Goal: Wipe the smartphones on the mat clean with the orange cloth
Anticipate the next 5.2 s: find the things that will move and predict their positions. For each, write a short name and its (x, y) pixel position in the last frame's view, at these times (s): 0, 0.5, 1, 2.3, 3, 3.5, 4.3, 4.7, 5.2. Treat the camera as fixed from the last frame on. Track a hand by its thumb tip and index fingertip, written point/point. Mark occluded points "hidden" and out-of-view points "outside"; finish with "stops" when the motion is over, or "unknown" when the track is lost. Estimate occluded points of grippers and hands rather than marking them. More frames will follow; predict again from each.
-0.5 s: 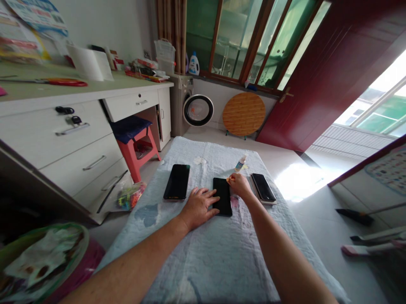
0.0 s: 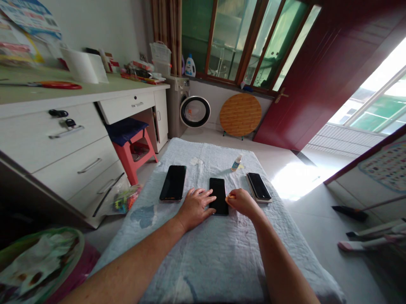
orange cloth: (229, 198) (233, 216) (233, 201) (230, 197) (227, 197) (226, 193) (215, 199) (220, 196) (222, 188)
left hand: (215, 211)/(217, 199) (216, 213)/(217, 199) (218, 213)/(215, 197) (214, 197)/(212, 182) (212, 202)/(209, 183) (214, 218)/(214, 187) (216, 215)/(216, 189) (219, 219)/(221, 200) (217, 217)/(217, 200)
right hand: (229, 199)/(229, 205) (233, 215)/(233, 218) (233, 200)/(230, 202) (229, 192)/(224, 192) (225, 193)/(222, 193) (223, 193)/(222, 194) (217, 202)/(210, 200) (222, 198)/(216, 197) (223, 189)/(218, 190)

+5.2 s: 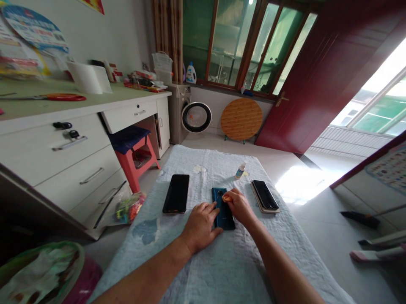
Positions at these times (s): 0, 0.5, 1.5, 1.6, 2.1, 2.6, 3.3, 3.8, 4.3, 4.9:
orange cloth: (226, 198) (225, 187) (215, 184) (212, 185) (222, 184) (211, 182) (227, 184) (231, 199) (235, 217) (229, 214)
right hand: (228, 199)/(223, 200) (225, 188)/(222, 188) (216, 185)/(213, 186) (214, 185)/(210, 186) (223, 185)/(219, 187) (213, 185)/(209, 183) (227, 185)/(225, 184) (229, 198)/(230, 199) (232, 217)/(234, 219) (230, 215)/(227, 214)

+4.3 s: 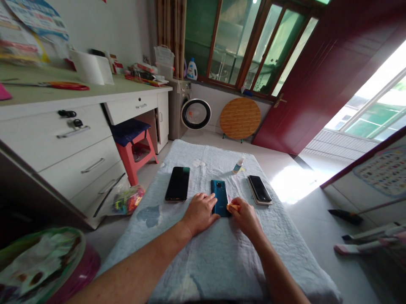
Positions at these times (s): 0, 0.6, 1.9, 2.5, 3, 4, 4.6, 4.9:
orange cloth: (232, 207) (226, 204) (208, 180) (219, 180) (209, 181) (209, 178) (210, 184) (211, 176)
left hand: (220, 217)/(218, 201) (219, 217)/(218, 201) (219, 217)/(218, 200) (221, 217)/(219, 201) (219, 217)/(216, 192) (220, 217)/(220, 200) stops
right hand: (229, 206)/(230, 208) (228, 205)/(224, 204) (210, 180)/(207, 180) (219, 181)/(217, 180) (210, 181)/(206, 183) (211, 178)/(211, 178) (211, 183)/(212, 182) (211, 176)/(213, 176)

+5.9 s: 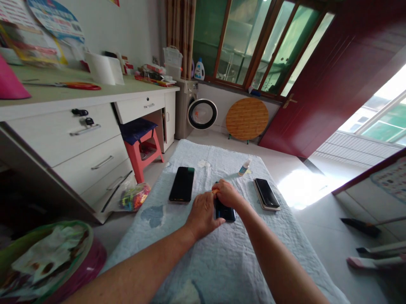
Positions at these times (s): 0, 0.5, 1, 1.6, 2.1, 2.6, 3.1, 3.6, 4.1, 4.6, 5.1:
orange cloth: (215, 192) (216, 206) (220, 213) (229, 218) (230, 223) (237, 212) (230, 205) (222, 207) (227, 207) (230, 205) (230, 205)
left hand: (222, 219)/(218, 198) (220, 217)/(217, 189) (216, 221)/(224, 202) (214, 216)/(225, 205) (213, 212)/(225, 205) (225, 223)/(225, 205) stops
right hand: (216, 192)/(212, 194) (217, 208)/(214, 210) (220, 217)/(214, 220) (232, 221)/(224, 221) (231, 221)/(227, 221) (240, 217)/(233, 209) (233, 207)/(229, 209) (224, 211)/(219, 212) (229, 209)/(223, 209) (232, 208)/(226, 207) (232, 208)/(227, 207)

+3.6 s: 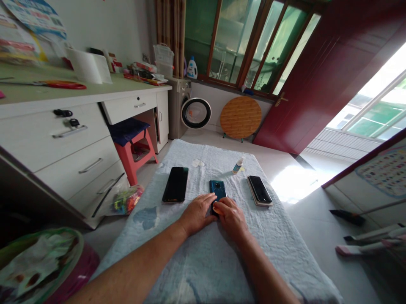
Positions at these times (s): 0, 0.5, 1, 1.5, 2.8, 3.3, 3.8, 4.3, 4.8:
orange cloth: (216, 205) (221, 205) (224, 203) (224, 203) (217, 209) (219, 207) (218, 181) (213, 187) (218, 189)
left hand: (217, 219)/(218, 197) (219, 219)/(218, 200) (218, 219)/(219, 200) (218, 219)/(218, 201) (218, 220)/(219, 201) (219, 218)/(218, 204) (218, 219)/(217, 203) (220, 219)/(217, 205) (219, 220)/(217, 207)
right hand: (218, 209)/(214, 211) (223, 207)/(217, 207) (226, 206)/(221, 204) (226, 206)/(221, 205) (219, 210)/(213, 208) (219, 206)/(215, 207) (219, 181)/(216, 180) (214, 188)/(210, 189) (216, 190)/(214, 191)

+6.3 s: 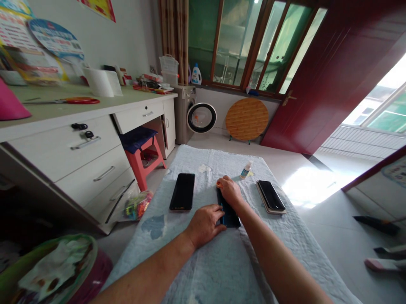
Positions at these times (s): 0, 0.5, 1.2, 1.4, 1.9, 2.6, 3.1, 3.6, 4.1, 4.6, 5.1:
orange cloth: (219, 184) (221, 188) (227, 184) (232, 185) (238, 212) (227, 194) (230, 218) (242, 205) (248, 202) (260, 212) (260, 212)
left hand: (227, 229)/(226, 216) (227, 229)/(227, 216) (227, 228)/(227, 216) (226, 228)/(227, 216) (227, 229)/(226, 214) (228, 228)/(227, 216) (227, 227)/(225, 204) (225, 228)/(224, 209) (223, 217)/(224, 208) (222, 213)/(224, 205) (222, 213)/(224, 205)
right hand: (221, 184)/(218, 185) (224, 189)/(220, 188) (228, 185)/(225, 184) (231, 186)/(229, 186) (241, 217)/(236, 215) (227, 194)/(225, 194) (229, 220)/(228, 223) (244, 208)/(239, 205) (246, 202)/(245, 199) (236, 207)/(232, 206) (230, 208)/(231, 204)

